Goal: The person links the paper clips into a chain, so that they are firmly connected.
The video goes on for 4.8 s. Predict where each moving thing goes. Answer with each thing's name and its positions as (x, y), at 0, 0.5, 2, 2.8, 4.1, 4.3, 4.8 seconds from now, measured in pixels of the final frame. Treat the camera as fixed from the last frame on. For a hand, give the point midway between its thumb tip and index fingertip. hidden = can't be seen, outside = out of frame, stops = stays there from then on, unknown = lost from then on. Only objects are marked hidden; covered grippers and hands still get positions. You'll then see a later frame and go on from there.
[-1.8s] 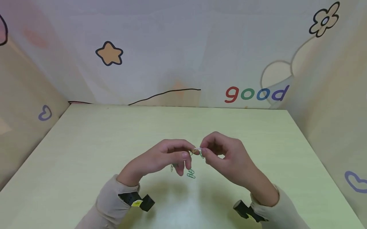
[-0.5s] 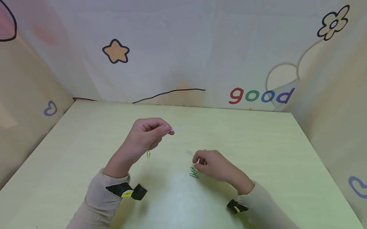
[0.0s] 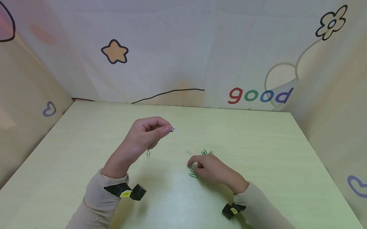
paper clip chain: (149, 152) (150, 154) (182, 145) (185, 148) (169, 171) (169, 168) (154, 158)
green paper clip: (192, 170) (193, 169) (203, 145) (210, 141) (200, 147) (197, 142) (183, 131)
left hand: (173, 130) (176, 131) (195, 146) (198, 150) (195, 150) (192, 146) (180, 134)
right hand: (193, 165) (194, 164) (206, 145) (212, 139) (208, 147) (209, 143) (199, 144)

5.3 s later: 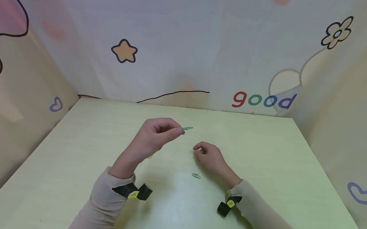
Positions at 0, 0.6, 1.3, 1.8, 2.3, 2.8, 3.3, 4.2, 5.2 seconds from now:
paper clip chain: (160, 155) (158, 154) (168, 137) (175, 139) (177, 141) (194, 142) (189, 164) (151, 156) (155, 158)
green paper clip: (187, 128) (186, 129) (192, 135) (196, 137) (198, 138) (199, 140) (198, 146) hidden hidden
white paper clip: (192, 153) (192, 155) (198, 140) (201, 141) (206, 140) (211, 137) (206, 141) (177, 126) (184, 131)
left hand: (185, 132) (184, 133) (190, 137) (193, 139) (195, 142) (198, 145) (200, 148) (175, 131) (181, 134)
right hand: (195, 149) (195, 152) (200, 137) (205, 133) (207, 133) (213, 130) (208, 136) (200, 154) (197, 167)

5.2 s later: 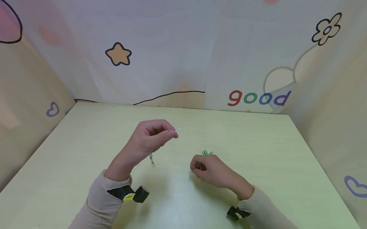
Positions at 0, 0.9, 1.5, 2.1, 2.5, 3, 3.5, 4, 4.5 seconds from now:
paper clip chain: (152, 159) (177, 147) (180, 153) (190, 162) (183, 174) (173, 171) stops
white paper clip: (178, 130) (196, 147) (199, 152) (198, 157) hidden hidden hidden hidden hidden
green paper clip: (192, 171) (200, 153) (204, 151) (204, 152) (203, 154) (201, 148) (198, 146) (199, 147) (200, 150)
left hand: (177, 134) (192, 150) (196, 155) (201, 164) (198, 158) (195, 152) (193, 150) (194, 151) (195, 153)
right hand: (195, 167) (207, 149) (212, 147) (213, 149) (210, 152) (213, 140) (212, 149) (213, 151) (216, 155)

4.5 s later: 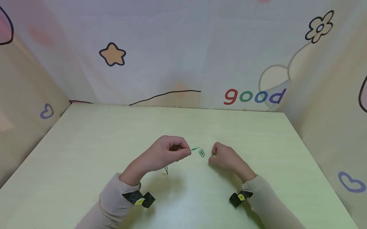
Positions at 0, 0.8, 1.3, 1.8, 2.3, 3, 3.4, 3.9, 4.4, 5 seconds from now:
paper clip chain: (166, 169) (166, 169) (164, 170) (163, 170) (164, 171) (179, 152) (181, 149) (176, 171) (174, 170) (194, 153)
green paper clip: (194, 149) (195, 148) (194, 148) (194, 147) (195, 148) (196, 150) (197, 149) (194, 143) (192, 139) (201, 148)
green paper clip: (211, 156) (207, 153) (203, 150) (204, 151) (203, 150) (202, 149) (200, 150) (199, 145) (198, 141) (207, 143)
left hand: (190, 152) (191, 151) (190, 150) (190, 150) (190, 151) (192, 154) (194, 151) (194, 143) (190, 140) (198, 154)
right hand: (212, 154) (212, 159) (207, 149) (208, 149) (205, 137) (206, 144) (203, 145) (202, 144) (202, 143) (211, 139)

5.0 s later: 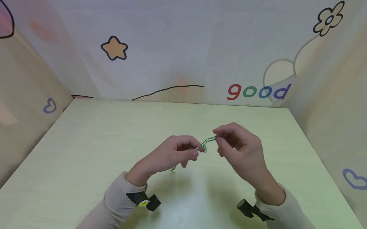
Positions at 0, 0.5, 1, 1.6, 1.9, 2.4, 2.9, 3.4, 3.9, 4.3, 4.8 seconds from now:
paper clip chain: (197, 149) (187, 166) (169, 171) (164, 167) (162, 164) (163, 166) (161, 165) (166, 167) (165, 169) stops
green paper clip: (210, 139) (205, 146) (201, 145) (195, 135) (189, 130) (192, 133) (192, 133) (195, 135) (197, 139) stops
left hand: (201, 150) (201, 150) (196, 148) (191, 140) (187, 136) (189, 139) (188, 138) (192, 140) (194, 141) (195, 142) (195, 144)
right hand: (214, 135) (209, 142) (212, 135) (207, 142) (205, 144) (204, 149) (200, 148) (203, 145) (206, 142) stops

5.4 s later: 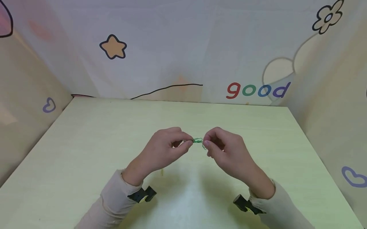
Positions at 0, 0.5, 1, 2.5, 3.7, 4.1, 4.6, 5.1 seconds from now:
paper clip chain: (162, 170) (161, 171) (178, 146) (165, 164) (164, 166) (165, 167) (166, 170) (179, 150)
green paper clip: (199, 141) (201, 140) (206, 138) (192, 134) (193, 136) (195, 138) (198, 142) (198, 144)
green paper clip: (204, 146) (204, 146) (204, 146) (204, 146) (200, 143) (200, 143) (202, 145) (207, 139)
right hand: (205, 143) (208, 141) (212, 138) (205, 140) (203, 138) (208, 137) (210, 140) (215, 136)

